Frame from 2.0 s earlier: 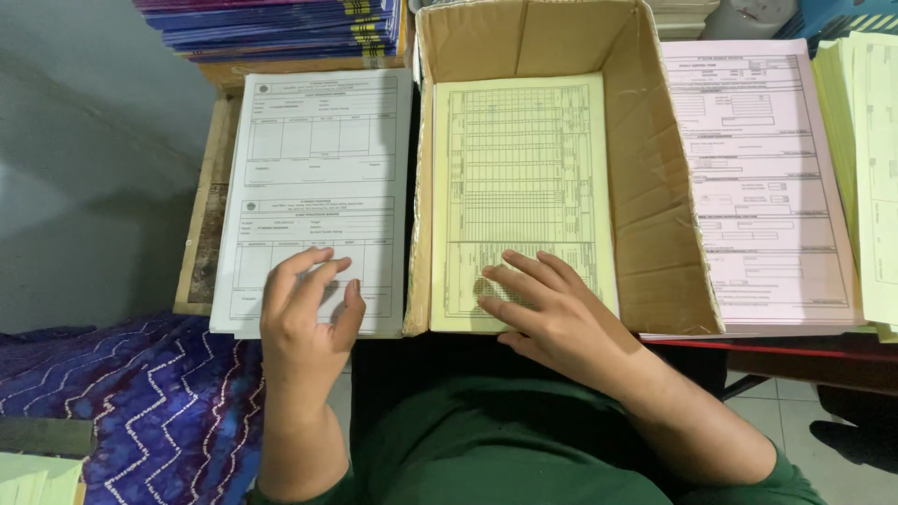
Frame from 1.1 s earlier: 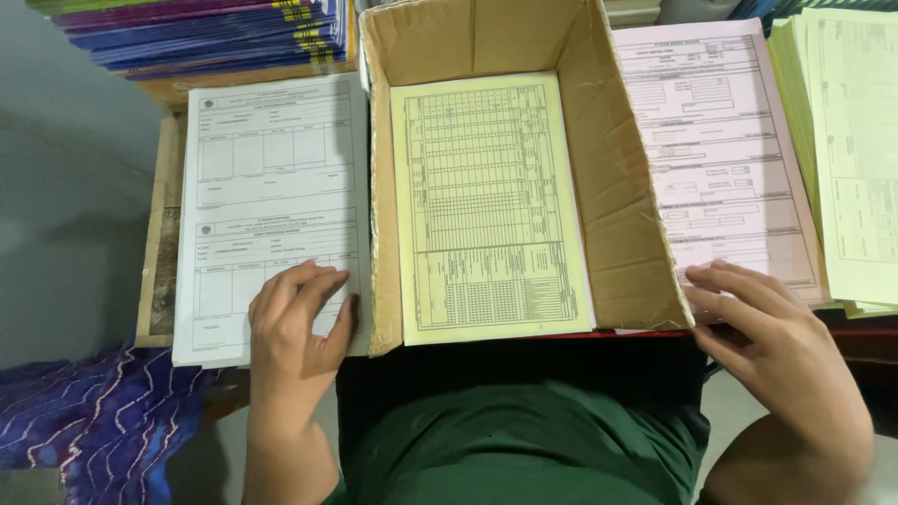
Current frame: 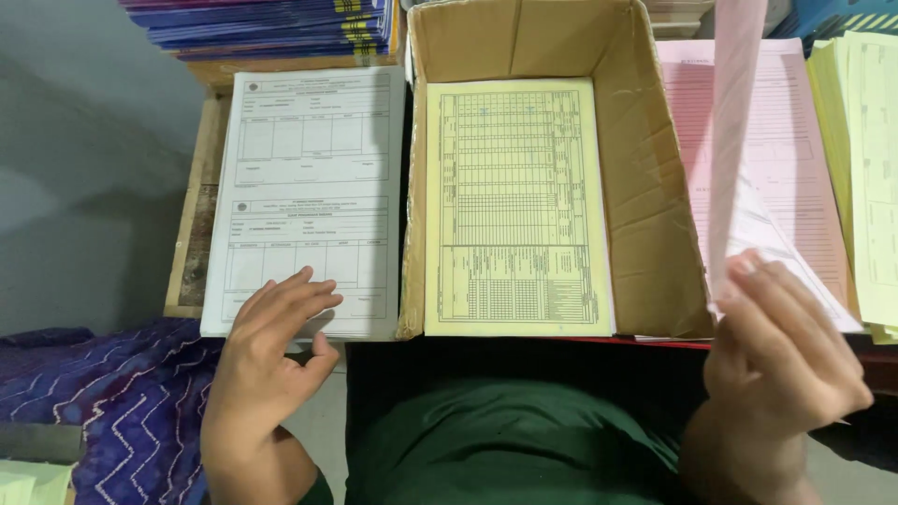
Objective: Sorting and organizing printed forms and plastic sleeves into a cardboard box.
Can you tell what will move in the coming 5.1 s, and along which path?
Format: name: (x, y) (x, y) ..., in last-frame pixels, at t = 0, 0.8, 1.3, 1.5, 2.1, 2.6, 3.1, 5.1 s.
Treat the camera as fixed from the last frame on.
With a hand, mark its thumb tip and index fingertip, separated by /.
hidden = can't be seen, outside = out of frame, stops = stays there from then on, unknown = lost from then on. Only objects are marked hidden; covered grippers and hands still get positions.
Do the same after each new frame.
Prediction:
pink form with shaded section bars: (744, 182) (513, 196) (511, 197) (513, 197) (513, 197) (513, 197) (513, 197) hidden
white form with two column tables: (306, 201) (303, 199) (276, 188) (247, 178) (479, 228) (518, 204) (518, 231) (520, 204)
left hand: (319, 336)/(338, 303) (317, 319)/(318, 298) (220, 286)/(207, 283) (210, 303)/(197, 298) (568, 357)/(585, 346) (555, 322)/(574, 313) (531, 384)/(545, 301) (449, 427)/(468, 378)
right hand: (752, 294)/(720, 301) (503, 331)/(486, 316) (501, 342)/(481, 312) (494, 349)/(475, 307) (511, 413)/(497, 382) (672, 468)/(631, 448) (740, 435)/(721, 417) unknown

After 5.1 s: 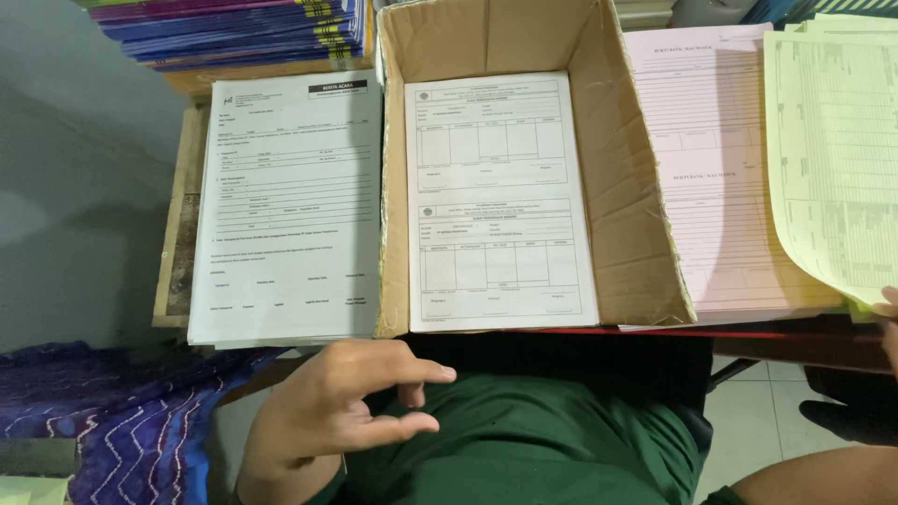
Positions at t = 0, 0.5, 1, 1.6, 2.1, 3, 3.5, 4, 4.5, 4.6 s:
yellow form with emblem: hidden hidden (826, 155) (499, 189) (492, 202) (499, 200) stops
pink bank receipt form: (709, 168) (709, 168) (709, 168) (709, 168) (709, 168) (709, 168) (709, 168) (709, 168) (728, 170) (728, 171)
left hand: (434, 427)/(451, 377) (350, 350)/(338, 312) (345, 341)/(333, 287) stops

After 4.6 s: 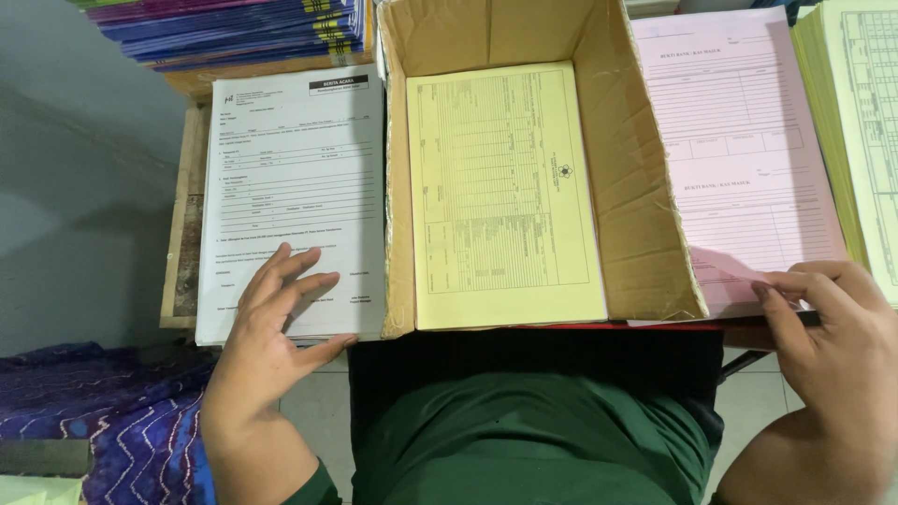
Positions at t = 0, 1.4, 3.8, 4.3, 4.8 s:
pink bank receipt form: (737, 160) (510, 159) hidden hidden hidden
white form with black title label: (293, 198) (298, 205) (492, 190) stops
yellow form with dense grid: (866, 147) (866, 147) hidden hidden (830, 156)
left hand: (350, 339)/(335, 278) (309, 337)/(323, 311) (530, 372)/(556, 333) (354, 362)/(346, 332) (340, 278)/(327, 251)
right hand: (769, 283)/(770, 279) (524, 310)/(494, 283) unknown

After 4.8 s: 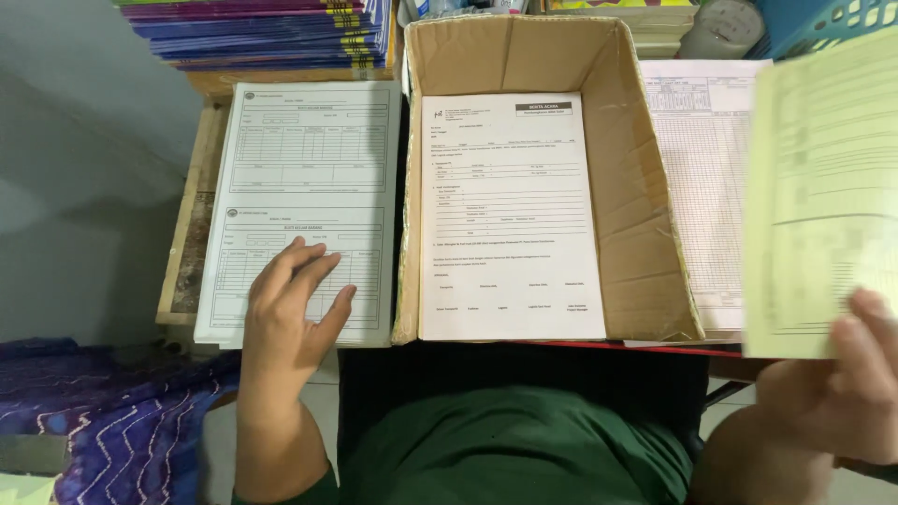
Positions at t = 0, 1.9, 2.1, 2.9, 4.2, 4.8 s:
open cardboard box: (539, 180) (539, 180) (539, 180) (539, 180) (510, 184) (517, 179)
yellow form with dense grid: (828, 203) (673, 140) (629, 158) (515, 203) (490, 217) (490, 217)
left hand: (347, 287)/(337, 259) (357, 276)/(346, 251) (362, 278)/(352, 252) (361, 274)/(345, 251) (388, 315)/(379, 276) (397, 311)/(395, 286)
right hand: (805, 348)/(796, 329) (714, 111)/(695, 96) unknown

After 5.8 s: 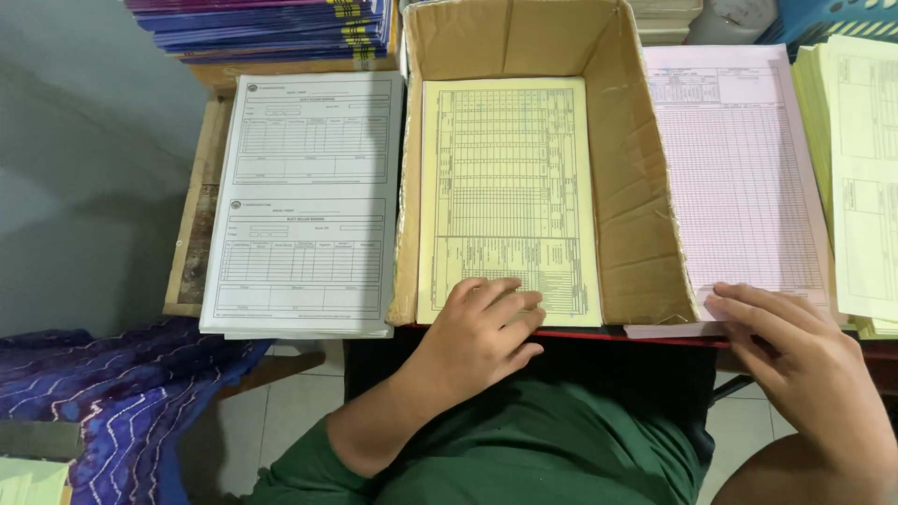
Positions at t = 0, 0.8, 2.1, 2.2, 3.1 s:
pink grid form: (738, 182) (741, 191) (508, 201) (508, 205) hidden
white form with two ruled tables: (303, 199) (303, 199) (301, 201) (303, 202) (506, 169)
left hand: (538, 346)/(539, 320) (349, 397)/(358, 369) (320, 315)/(331, 299) (303, 304)/(317, 288) (553, 356)/(573, 332)
right hand: (733, 329)/(713, 300) (757, 322)/(749, 298) (508, 327)/(490, 302) (497, 331)/(488, 304) (531, 400)/(540, 388)

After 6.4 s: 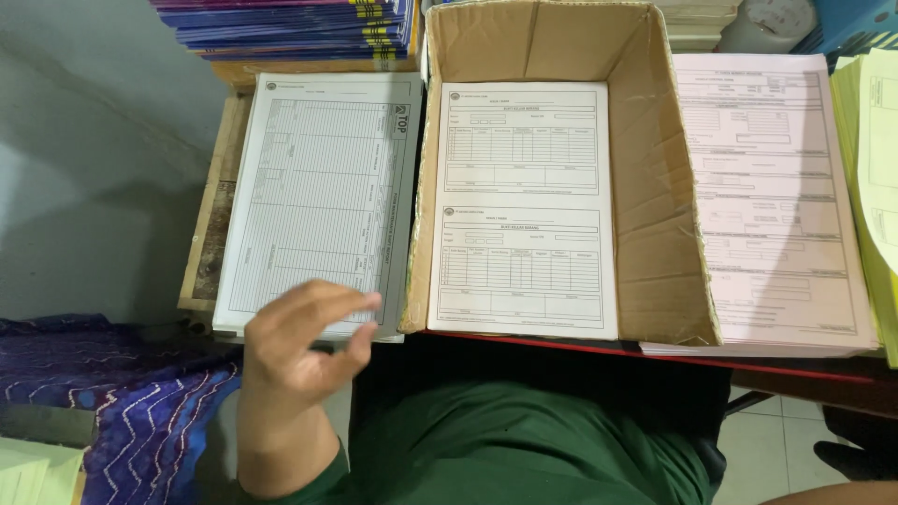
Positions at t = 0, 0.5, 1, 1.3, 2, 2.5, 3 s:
yellow form with two tables: hidden hidden hidden (707, 230) (522, 217) (518, 209) (519, 209)
left hand: (373, 328)/(376, 306) (366, 280)/(356, 254) stops

